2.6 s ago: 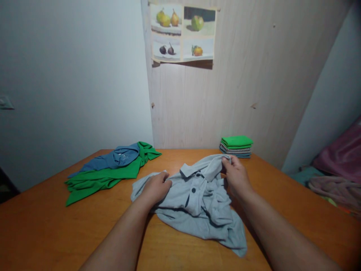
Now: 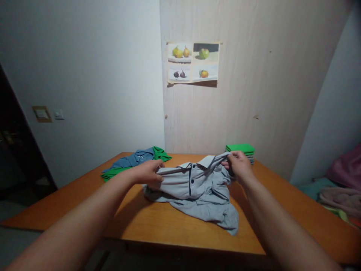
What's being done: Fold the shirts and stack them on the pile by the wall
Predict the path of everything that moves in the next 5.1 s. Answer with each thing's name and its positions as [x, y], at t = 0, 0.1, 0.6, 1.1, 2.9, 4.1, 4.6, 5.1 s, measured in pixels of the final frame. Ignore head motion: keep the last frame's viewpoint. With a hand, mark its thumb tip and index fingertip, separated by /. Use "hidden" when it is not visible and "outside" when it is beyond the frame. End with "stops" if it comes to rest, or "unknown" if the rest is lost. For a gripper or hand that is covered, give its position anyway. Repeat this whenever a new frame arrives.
gray polo shirt: [195, 190] [190, 187] [190, 167] [197, 235] [191, 193] [183, 191] [187, 179] [192, 147]
left hand: [161, 176]/[162, 169] [153, 170]/[153, 167] [143, 134]/[143, 135] [148, 217]/[139, 218] [160, 200]/[158, 202] [101, 209]/[107, 205] [140, 128]/[144, 130] [144, 147]/[140, 151]
right hand: [226, 154]/[228, 155] [228, 148]/[229, 149] [247, 127]/[249, 129] [267, 184]/[267, 184] [242, 205]/[241, 204] [285, 203]/[284, 209] [234, 143]/[239, 146] [262, 144]/[265, 143]

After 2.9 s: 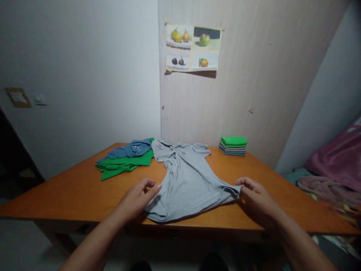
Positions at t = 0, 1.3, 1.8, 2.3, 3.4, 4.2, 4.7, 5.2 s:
gray polo shirt: [189, 181] [183, 177] [186, 167] [191, 136] [186, 173] [183, 172] [187, 175] [193, 214]
left hand: [160, 187]/[157, 190] [102, 194]/[107, 191] [139, 115]/[143, 117] [142, 136]/[138, 140] [132, 193]/[127, 192] [154, 209]/[155, 206] [153, 209]/[149, 215] unknown
right hand: [236, 190]/[235, 189] [273, 186]/[272, 192] [232, 133]/[235, 136] [257, 135]/[260, 133] [258, 200]/[254, 198] [237, 208]/[234, 206] [243, 211]/[246, 216] outside

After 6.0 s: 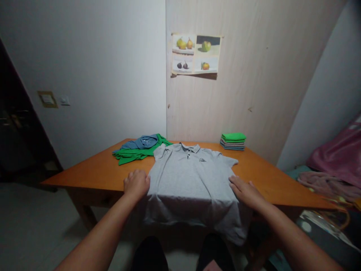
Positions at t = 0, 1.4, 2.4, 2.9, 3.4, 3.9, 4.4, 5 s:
left hand: [148, 176]/[145, 179] [182, 163]/[180, 165] [184, 163]/[182, 159] stops
right hand: [232, 184]/[228, 179] [235, 159]/[235, 161] [215, 158]/[219, 160] [235, 150]/[235, 151] [237, 151]/[238, 156] [243, 160]/[244, 153] [217, 149]/[217, 148] [208, 157]/[212, 154]

